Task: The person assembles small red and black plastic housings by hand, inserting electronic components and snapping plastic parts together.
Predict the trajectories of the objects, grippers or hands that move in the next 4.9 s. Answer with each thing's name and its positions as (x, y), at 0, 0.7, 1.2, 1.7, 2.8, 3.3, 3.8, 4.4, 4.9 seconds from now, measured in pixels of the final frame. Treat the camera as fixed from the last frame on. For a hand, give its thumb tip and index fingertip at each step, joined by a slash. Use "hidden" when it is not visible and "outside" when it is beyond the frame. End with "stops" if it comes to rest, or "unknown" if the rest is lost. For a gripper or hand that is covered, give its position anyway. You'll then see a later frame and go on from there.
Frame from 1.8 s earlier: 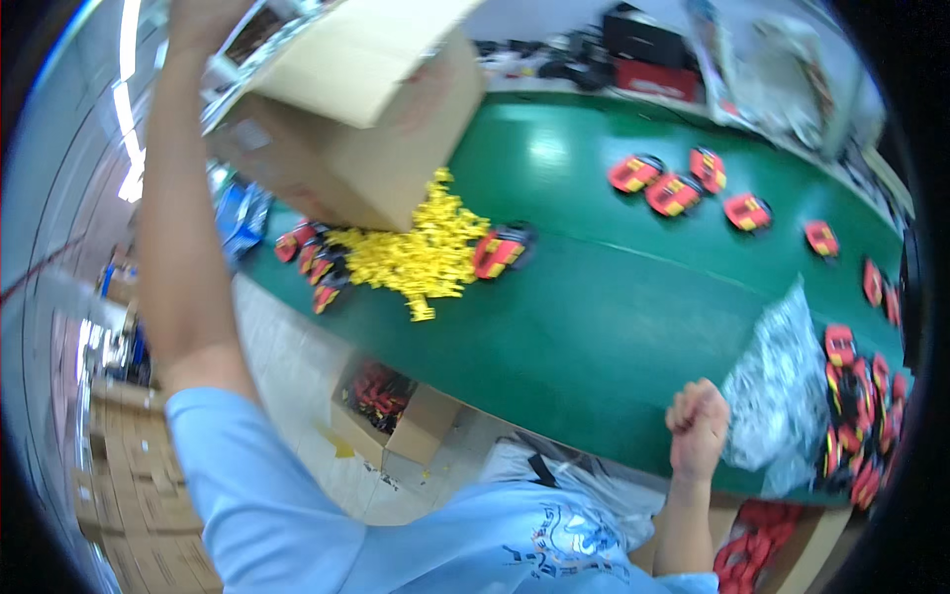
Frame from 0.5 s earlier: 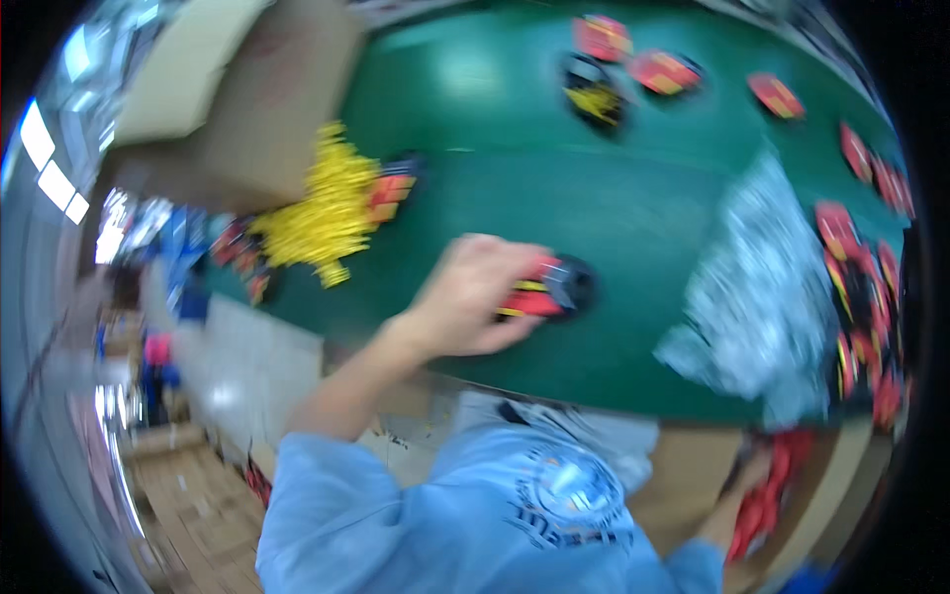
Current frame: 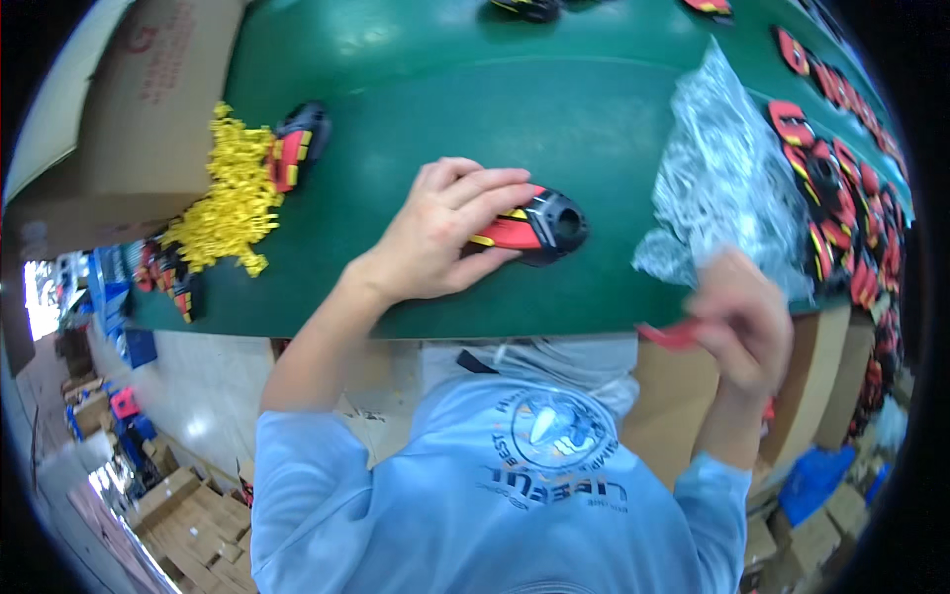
red and black mouse shell: (525, 7) (525, 7) (525, 7) (525, 7) (525, 7) (525, 7) (525, 7) (416, 23) (518, 205)
red curved plastic cover: (671, 333) (576, 230) (582, 232) (582, 232) (574, 233) (555, 237) hidden hidden hidden
left hand: (501, 247)/(530, 188) (508, 258)/(537, 196) (509, 258)/(539, 199) (509, 258)/(541, 198) (563, 260)/(567, 204) (539, 276)/(551, 210) unknown
right hand: (702, 336)/(710, 309) (565, 275)/(566, 199) (584, 269)/(585, 214) (577, 273)/(577, 195) (652, 213)/(649, 210) (764, 155)/(707, 227) (610, 220)/(599, 265) (786, 381)/(771, 378) (728, 351)/(738, 350)

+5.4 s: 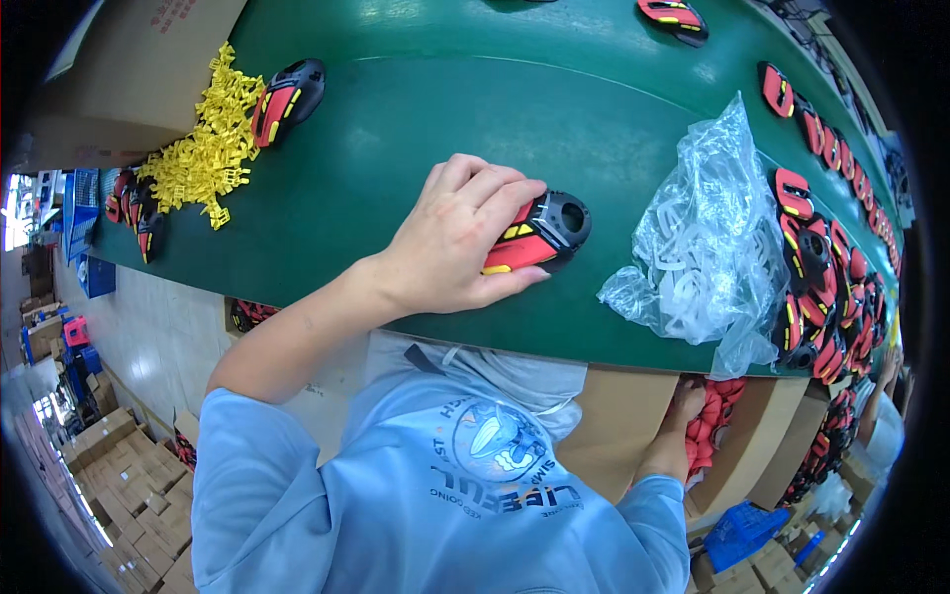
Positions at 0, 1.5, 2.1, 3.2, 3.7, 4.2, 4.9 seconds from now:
red and black mouse shell: (527, 235) (513, 255) (515, 248) (480, 236) hidden hidden hidden
red and black mouse shell: outside outside outside outside outside outside (494, 183)
red curved plastic cover: hidden (546, 267) (567, 247) (531, 239) hidden hidden hidden
left hand: (529, 270)/(539, 186) (511, 278)/(539, 209) (508, 273)/(539, 203) (498, 272)/(516, 198) unknown
right hand: (688, 372)/(692, 385) (575, 248)/(562, 226) (557, 285)/(563, 215) (757, 198)/(698, 240) (641, 180)/(628, 209) (657, 402)/(642, 389) (749, 379)/(741, 385)

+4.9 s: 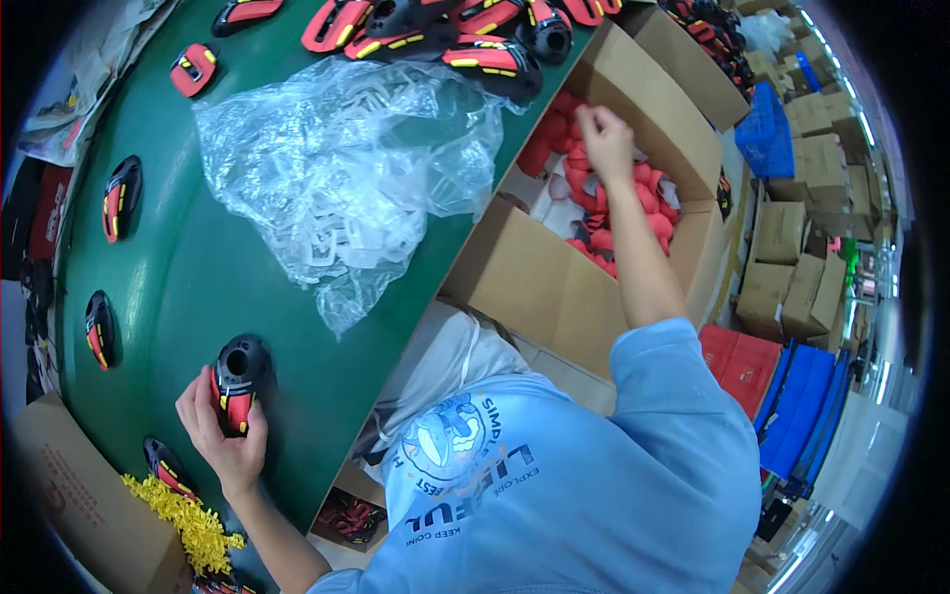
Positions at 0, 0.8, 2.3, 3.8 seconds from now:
red and black mouse shell: (237, 383) (294, 368) (293, 362) hidden
red curved plastic cover: hidden (511, 257) (309, 331) hidden
left hand: (250, 403)/(210, 365) (305, 393)/(261, 343) (322, 352)/(272, 324) unknown
right hand: (578, 107)/(585, 116) (536, 224)/(497, 229) (267, 353)/(248, 337) (203, 331)/(254, 346)

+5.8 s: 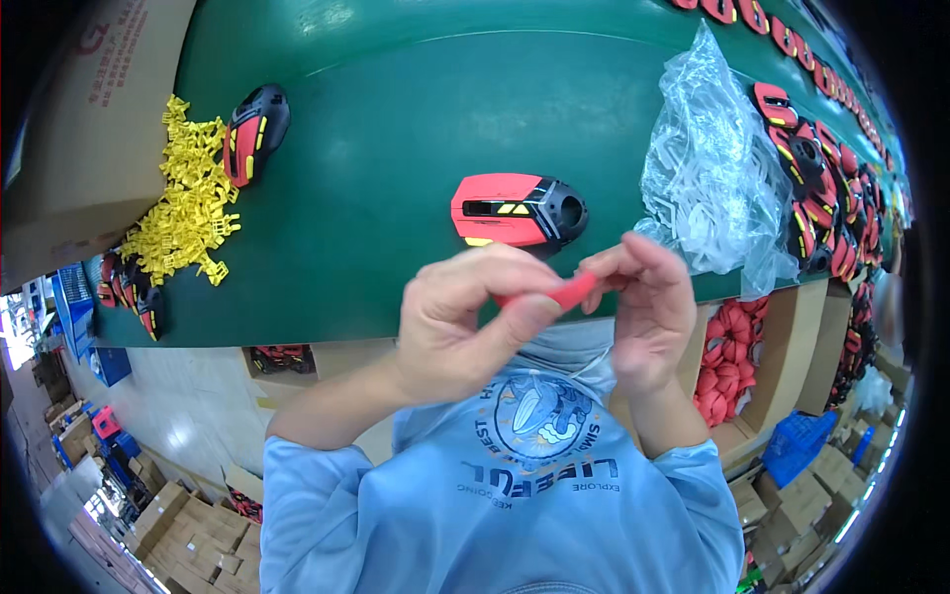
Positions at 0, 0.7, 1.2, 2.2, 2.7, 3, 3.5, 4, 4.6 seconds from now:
red and black mouse shell: (518, 211) (511, 207) (502, 208) (516, 203) (269, 173) hidden hidden hidden hidden
red and black mouse shell: outside outside outside outside outside outside outside (393, 145) (516, 226)
red curved plastic cover: (557, 294) (570, 207) (557, 199) (558, 199) (385, 124) hidden hidden hidden hidden
left hand: (548, 310)/(559, 294) (507, 241)/(515, 162) (501, 242)/(515, 163) (552, 235)/(538, 159) (376, 215)/(304, 58) unknown
right hand: (625, 334)/(616, 282) (556, 228)/(558, 179) (561, 237)/(554, 182) (752, 107)/(712, 222) (717, 169)/(667, 251) (606, 175)/(597, 230) (742, 333)/(731, 331) (699, 333)/(712, 337) (723, 320)/(735, 276)

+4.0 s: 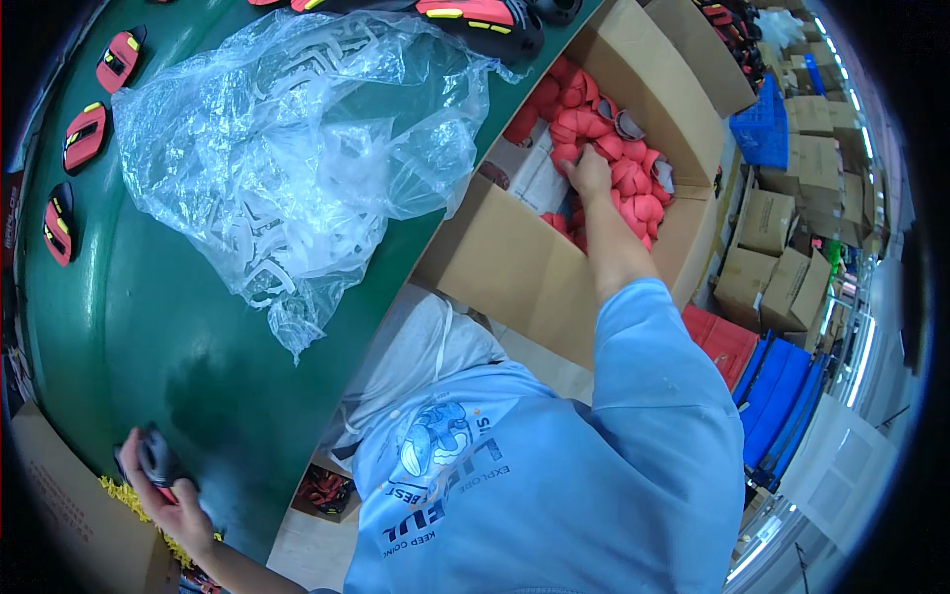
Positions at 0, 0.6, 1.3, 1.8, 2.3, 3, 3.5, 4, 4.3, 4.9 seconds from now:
red and black mouse shell: (157, 465) (248, 391) (272, 365) (264, 361) (264, 364) (258, 370) (243, 384) hidden hidden hidden
red and black mouse shell: (59, 223) (59, 223) (59, 223) (59, 223) (59, 223) (59, 223) (59, 223) (59, 223) (49, 286) (113, 356)
red curved plastic cover: hidden (419, 295) (250, 320) (264, 361) (263, 346) (265, 360) (249, 375) hidden hidden hidden
left hand: (170, 465)/(129, 427) (273, 397)/(201, 362) (292, 392)/(217, 359) (293, 388)/(221, 352) (291, 390)/(215, 354) (296, 377)/(228, 353) (281, 395)/(217, 371) unknown
right hand: (565, 161)/(581, 149) (451, 261)/(417, 196) (262, 321)/(257, 305) (289, 366)/(256, 348) (298, 359)/(250, 343) (59, 462)/(179, 477) (55, 462)/(195, 471) (241, 426)/(288, 405) (379, 373)/(414, 357) (555, 183)/(559, 169)

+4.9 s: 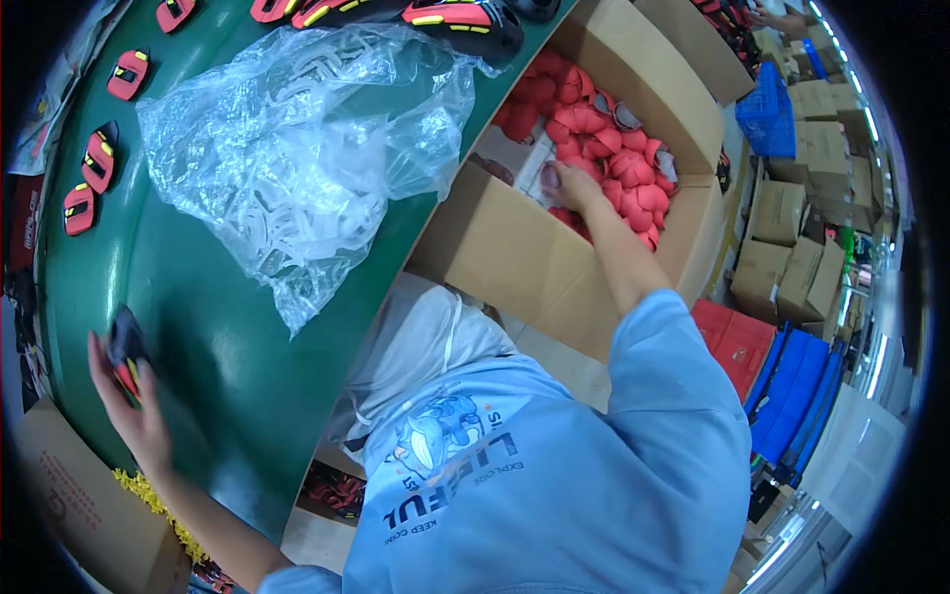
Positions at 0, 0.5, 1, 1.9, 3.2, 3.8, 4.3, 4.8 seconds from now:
red and black mouse shell: (128, 356) (243, 386) (247, 384) (250, 366) (245, 376) (256, 372) (246, 387) hidden
red curved plastic cover: hidden (620, 120) (250, 374) (248, 348) (252, 355) (259, 357) (244, 376) hidden
left hand: (134, 357)/(94, 330) (271, 391)/(213, 358) (278, 384)/(205, 359) (275, 382)/(203, 356) (285, 377)/(202, 357) (284, 372)/(229, 345) (273, 393)/(217, 367) unknown
right hand: (547, 175)/(550, 162) (610, 109)/(592, 117) (228, 388)/(226, 356) (275, 357)/(221, 348) (280, 364)/(232, 344) (240, 370)/(220, 360) (58, 484)/(180, 469) (204, 344)/(262, 354)

